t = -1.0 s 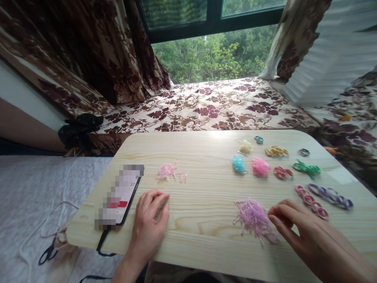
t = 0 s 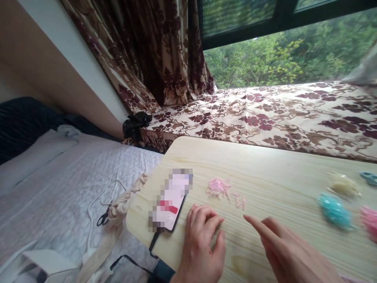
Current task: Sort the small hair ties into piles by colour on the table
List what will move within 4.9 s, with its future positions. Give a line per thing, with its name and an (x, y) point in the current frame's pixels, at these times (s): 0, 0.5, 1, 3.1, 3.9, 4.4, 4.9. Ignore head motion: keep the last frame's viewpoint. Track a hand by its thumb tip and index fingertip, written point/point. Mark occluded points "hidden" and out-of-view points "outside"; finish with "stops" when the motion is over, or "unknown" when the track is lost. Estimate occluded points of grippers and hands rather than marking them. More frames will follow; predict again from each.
small purple hair tie: (237, 201) (231, 201) (231, 206) outside hidden hidden hidden
right hand: (265, 240)/(241, 217) (252, 220)/(231, 208) (247, 223)/(229, 211) outside outside/(326, 263) (246, 216)/(223, 204) (253, 193)/(235, 187)

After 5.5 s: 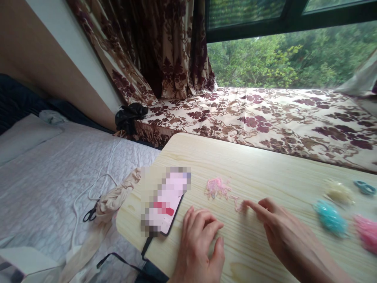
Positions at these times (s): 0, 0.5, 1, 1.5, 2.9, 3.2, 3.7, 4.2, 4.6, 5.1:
small pink hair tie: (243, 206) (243, 210) (245, 208) hidden (275, 251) (278, 254) (310, 259) outside outside hidden
right hand: (262, 215)/(242, 207) (258, 214)/(243, 208) (250, 206)/(251, 216) (277, 233)/(284, 250) (288, 254)/(289, 268) (290, 256)/(295, 274) (316, 263)/(314, 274) outside outside outside

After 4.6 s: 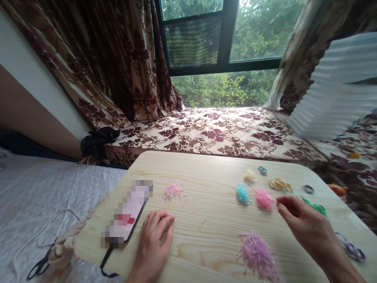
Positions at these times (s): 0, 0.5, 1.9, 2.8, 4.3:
small lilac hair tie: (202, 225) (202, 225) (284, 249) (273, 246) hidden
right hand: (278, 204)/(277, 203) (269, 202)/(268, 198) (281, 246)/(282, 259) (283, 256)/(267, 247) outside

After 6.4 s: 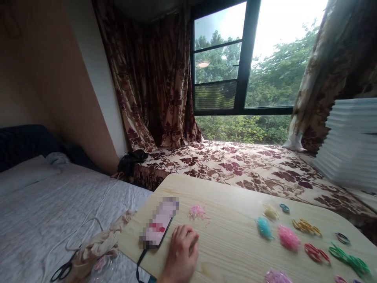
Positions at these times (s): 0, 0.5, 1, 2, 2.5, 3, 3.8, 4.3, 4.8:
small pink hair tie: (207, 223) (207, 223) (207, 223) (207, 222) (205, 222) (206, 222) (218, 228) (246, 231) (296, 235)

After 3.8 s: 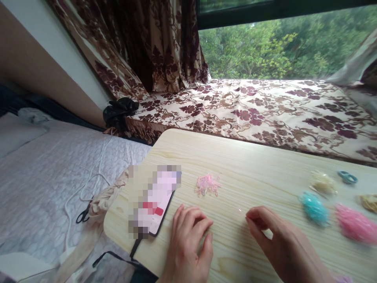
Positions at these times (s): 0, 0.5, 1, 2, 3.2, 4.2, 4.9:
small pink hair tie: (246, 215) (304, 231) outside hidden hidden hidden hidden
small pink hair tie: hidden hidden hidden hidden (210, 189) (223, 196) (244, 206)
right hand: (253, 219)/(251, 226) (316, 239)/(304, 233) outside unknown

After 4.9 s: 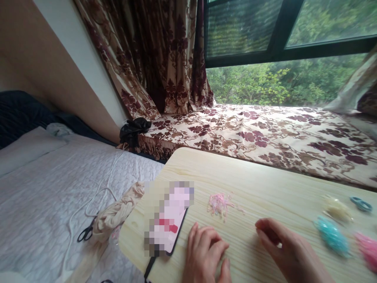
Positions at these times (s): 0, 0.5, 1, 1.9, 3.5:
small pink hair tie: (257, 229) (254, 230) (252, 231) (243, 211) (330, 271)
small pale pink hair tie: (240, 210) (240, 210) (240, 210) (238, 207) (246, 226)
right hand: (257, 229)/(257, 236) (254, 230)/(251, 229) (254, 225)/(247, 225) (245, 210)/(242, 213) (340, 273)/(320, 264)

